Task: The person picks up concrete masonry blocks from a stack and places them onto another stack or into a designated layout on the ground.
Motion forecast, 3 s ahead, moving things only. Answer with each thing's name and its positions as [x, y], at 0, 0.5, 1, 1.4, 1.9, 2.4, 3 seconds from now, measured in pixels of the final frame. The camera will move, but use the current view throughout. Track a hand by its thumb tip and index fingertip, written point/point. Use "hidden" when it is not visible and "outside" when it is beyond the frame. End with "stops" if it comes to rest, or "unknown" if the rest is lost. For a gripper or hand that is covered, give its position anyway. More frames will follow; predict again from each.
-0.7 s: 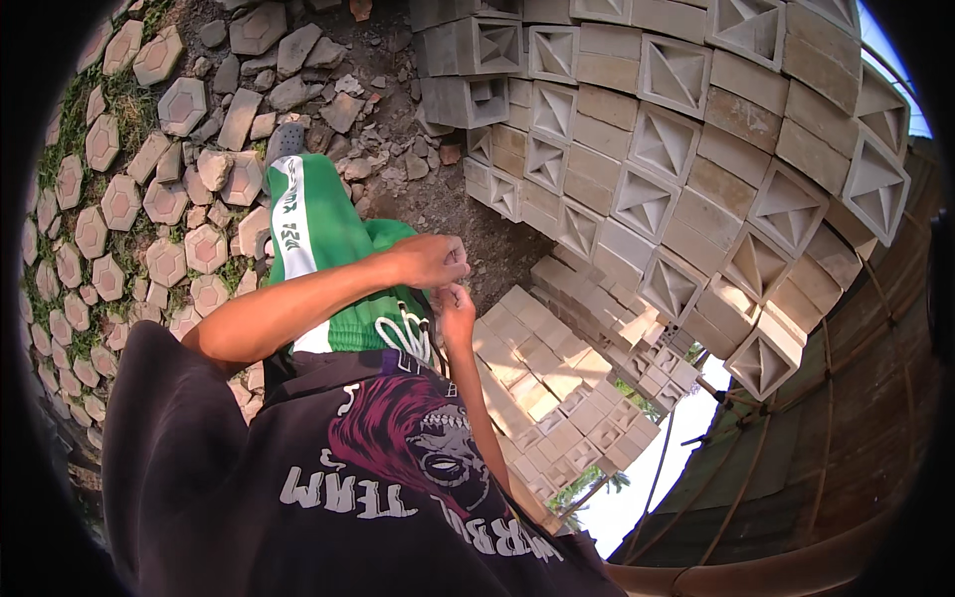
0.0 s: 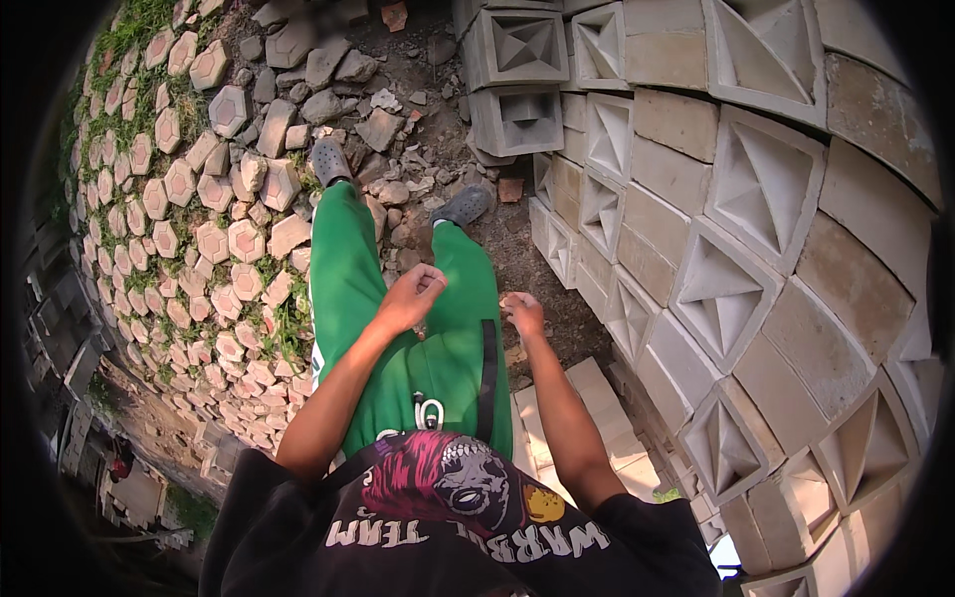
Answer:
gray square concrete ventilation block: [519, 121] [519, 121] [528, 132] [508, 147] [448, 264] [380, 197] [204, 194]
left hand: [443, 279]/[440, 277] [498, 128]/[469, 118] [506, 111]/[492, 111] [484, 151]/[458, 136] [391, 246]/[376, 237] [315, 148]/[347, 168] [158, 250]/[187, 220]
right hand: [510, 293]/[508, 292] [535, 155]/[538, 164] [532, 139]/[537, 144] [515, 173]/[523, 170] [472, 286]/[478, 268] [430, 213]/[443, 185] [214, 105]/[224, 117]

